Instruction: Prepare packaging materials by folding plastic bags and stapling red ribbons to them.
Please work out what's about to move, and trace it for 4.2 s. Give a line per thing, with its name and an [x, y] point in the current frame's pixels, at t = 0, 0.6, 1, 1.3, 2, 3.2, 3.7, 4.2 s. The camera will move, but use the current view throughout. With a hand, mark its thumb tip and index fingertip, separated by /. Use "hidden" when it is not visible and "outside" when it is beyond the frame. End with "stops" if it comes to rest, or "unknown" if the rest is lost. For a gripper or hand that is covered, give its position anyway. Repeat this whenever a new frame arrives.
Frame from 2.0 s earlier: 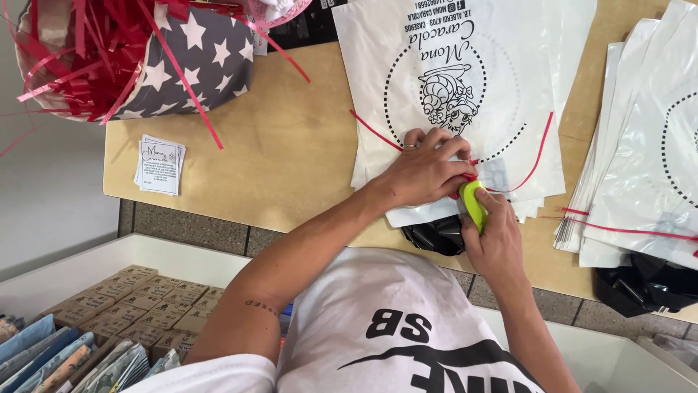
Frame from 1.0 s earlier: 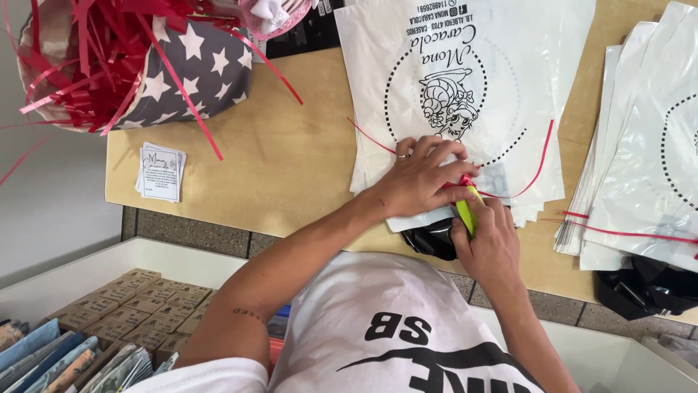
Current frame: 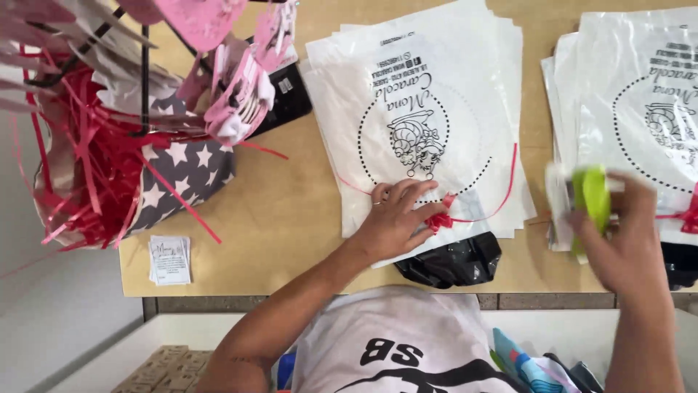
lime green stapler: [591, 202] outside [560, 13] stops
white printed plastic bag with black handles: [420, 136] [409, 141] [423, 180] [461, 185] outside [637, 125] [631, 114] [631, 114]
red ribbon bow: [440, 219] [440, 226] [487, 221] hidden hidden [687, 198] outside outside
left hand: [434, 228]/[444, 209] [448, 286]/[441, 281] [530, 248]/[509, 242] outside outside [694, 323]/outside outside outside
right hand: [575, 216]/[609, 176] [544, 12]/outside [570, 285]/[528, 202] [581, 254]/[697, 185] outside outside unknown

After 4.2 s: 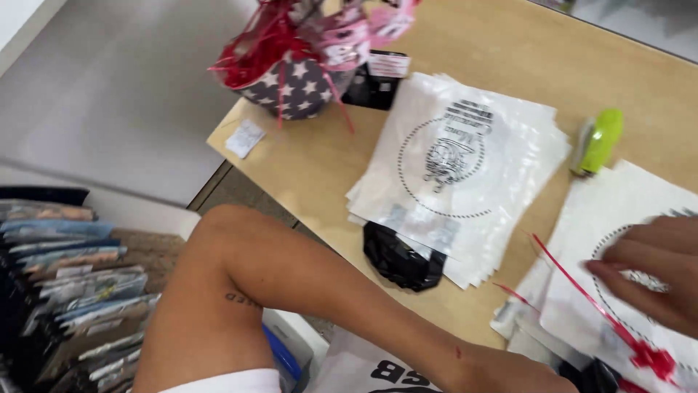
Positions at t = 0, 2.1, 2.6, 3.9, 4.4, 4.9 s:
lime green stapler: [599, 142] [599, 142] [599, 142] [614, 152] [527, 259] [560, 226]
red ribbon bow: hidden hidden [436, 261] [433, 210] [441, 134] [456, 194]
right hand: [563, 260]/[578, 265] [364, 290]/[369, 305] [446, 224]/[425, 217] [600, 149]/[647, 147] [529, 270]/[544, 245] [557, 228]/[570, 223]

